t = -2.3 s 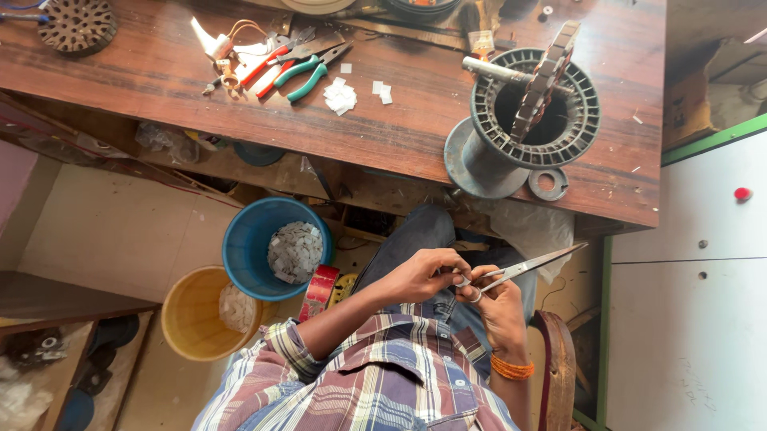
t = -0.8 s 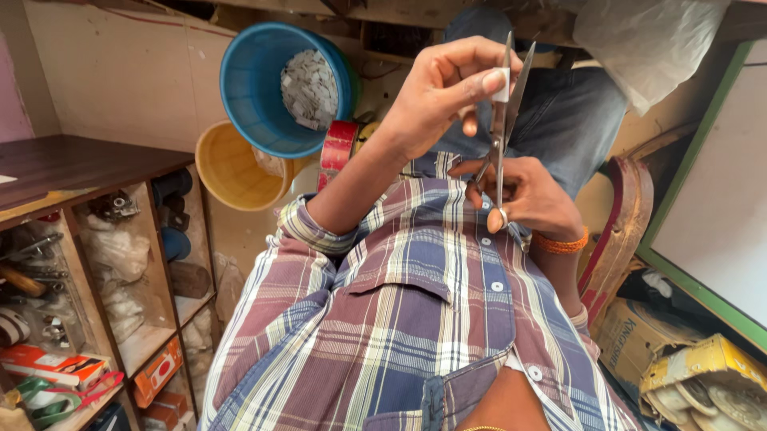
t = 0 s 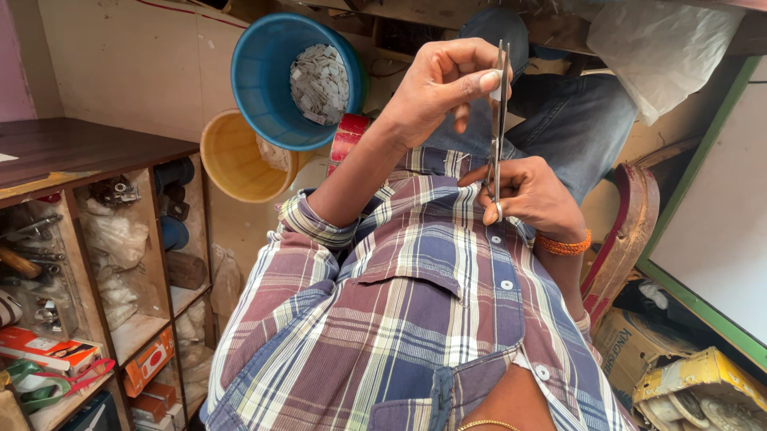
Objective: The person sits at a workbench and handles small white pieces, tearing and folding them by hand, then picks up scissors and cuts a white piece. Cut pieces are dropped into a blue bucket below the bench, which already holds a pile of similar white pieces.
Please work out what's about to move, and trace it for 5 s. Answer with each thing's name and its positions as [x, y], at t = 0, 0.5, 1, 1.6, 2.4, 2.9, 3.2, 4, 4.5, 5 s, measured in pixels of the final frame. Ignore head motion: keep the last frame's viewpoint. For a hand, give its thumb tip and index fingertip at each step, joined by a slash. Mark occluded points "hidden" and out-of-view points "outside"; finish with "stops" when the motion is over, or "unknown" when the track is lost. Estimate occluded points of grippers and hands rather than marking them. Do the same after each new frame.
steel scissors: [499, 132] [505, 148] [756, 94] outside stops
small white insulation piece: [496, 87] [501, 103] [466, 67] [553, 128] [543, 104] [519, 77] [525, 82] hidden hidden outside
left hand: [493, 79]/[505, 76] [498, 96]/[507, 89] [467, 66]/[473, 53] [541, 128]/[548, 111] [544, 108]/[546, 90] [520, 79]/[516, 66] [526, 86]/[523, 75] [566, 104]/[557, 85] [567, 116]/[570, 111] outside
right hand: [479, 221]/[466, 186] [493, 230]/[482, 200] [656, 151]/[665, 113] [562, 133]/[577, 109] [533, 106]/[544, 93] [519, 91]/[526, 84] [527, 91]/[533, 89] [566, 96]/[576, 99] [571, 123]/[579, 120] outside

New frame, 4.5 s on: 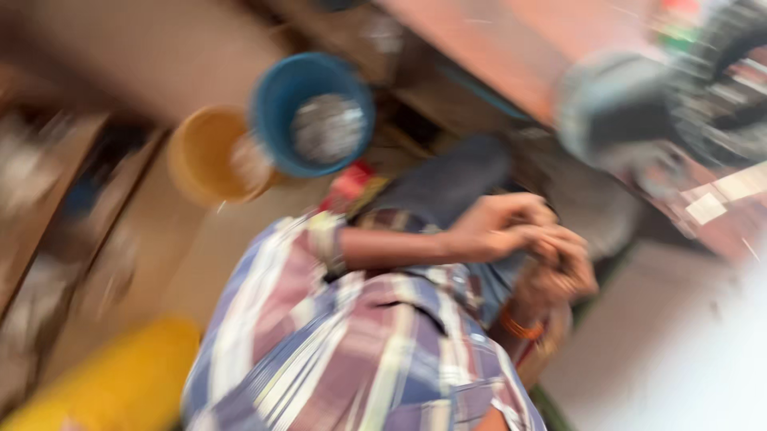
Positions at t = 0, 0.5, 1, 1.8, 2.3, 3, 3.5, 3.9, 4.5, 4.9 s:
small white insulation piece: hidden hidden outside outside outside outside outside outside [518, 28] [506, 120]
left hand: [541, 231]/[543, 229] [684, 160]/[724, 92] [740, 110]/outside outside outside outside outside unknown
right hand: [542, 237]/[545, 238] [737, 196]/[737, 212] outside outside outside outside outside outside [594, 275]/[587, 257] [559, 245]/[555, 231]

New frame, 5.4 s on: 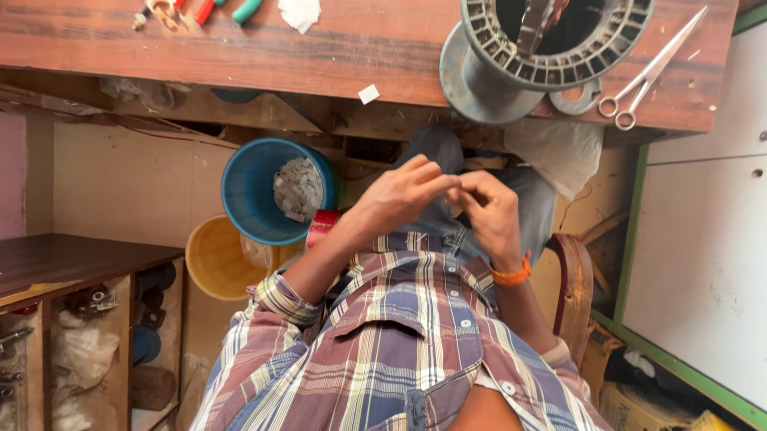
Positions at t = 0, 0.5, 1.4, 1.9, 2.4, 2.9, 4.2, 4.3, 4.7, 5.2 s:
small white insulation piece: hidden hidden [451, 204] [465, 192] [460, 195] [494, 209] [476, 202] [475, 202] [492, 202] [479, 193]
left hand: [433, 196]/[457, 179] [450, 210]/[449, 208] [445, 202]/[452, 197] [453, 189]/[450, 194] [459, 197]/[452, 200] [467, 194]/[460, 198] [475, 210]/[474, 194] [474, 210]/[471, 196] [460, 191]/[464, 183] [469, 193]/[470, 189]
right hand: [452, 192]/[451, 189] [453, 210]/[457, 213] [455, 205]/[456, 198] [489, 194]/[488, 193] [462, 195]/[465, 187] [515, 205]/[516, 207] [484, 205]/[487, 196] [482, 205]/[485, 196] [500, 202]/[495, 193] [488, 200]/[487, 183]

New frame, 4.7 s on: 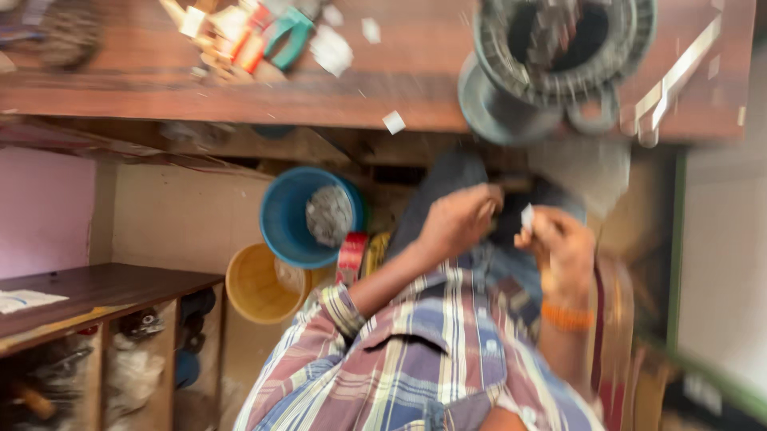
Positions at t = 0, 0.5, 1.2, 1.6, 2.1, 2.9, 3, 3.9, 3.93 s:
small white insulation piece: [527, 218] [514, 209] [515, 226] [517, 225] [509, 221] [513, 215] [519, 209] [503, 226] [505, 225]
left hand: [494, 209]/[499, 201] [504, 209]/[505, 205] [503, 227]/[509, 218] [507, 229]/[511, 218] [502, 222]/[502, 215] [511, 221]/[509, 213] [516, 221]/[514, 208] [501, 223]/[504, 219] [500, 222]/[505, 219]
right hand: [535, 218]/[530, 210] [523, 215]/[521, 200] [515, 225]/[524, 229] [515, 223]/[526, 228] [510, 222]/[521, 220] [520, 217]/[524, 213] [523, 212]/[527, 209] [518, 224]/[516, 220] [519, 223]/[516, 219]

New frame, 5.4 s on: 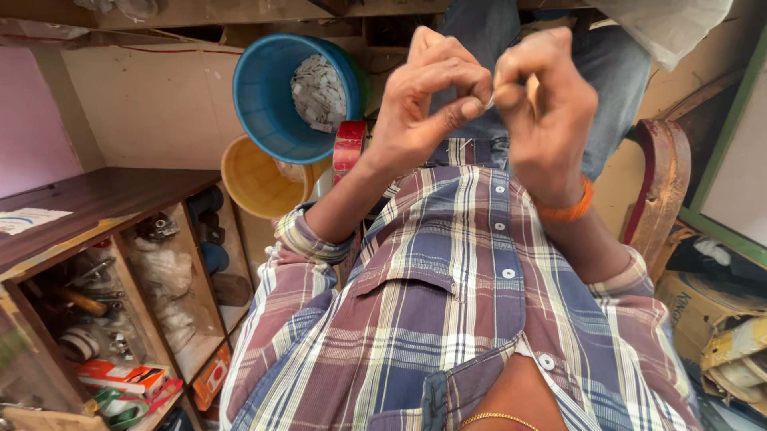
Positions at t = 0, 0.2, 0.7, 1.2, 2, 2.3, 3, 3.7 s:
small white insulation piece: [490, 102] [484, 104] [506, 82] [530, 69] hidden hidden hidden hidden
small white insulation piece: hidden hidden hidden outside outside outside outside [489, 91]
left hand: [488, 114]/[483, 100] [487, 104]/[483, 90] [500, 93]/[511, 62] [521, 84]/[518, 66] [586, 288]/[572, 313] [604, 344]/[585, 352] outside [491, 113]/[462, 103]
right hand: [487, 99]/[498, 99] [485, 95]/[500, 91] [539, 68]/[532, 33] [533, 78]/[541, 62] [518, 89]/[502, 88] [522, 81]/[506, 76] [560, 106]/[551, 112] [495, 100]/[492, 91]

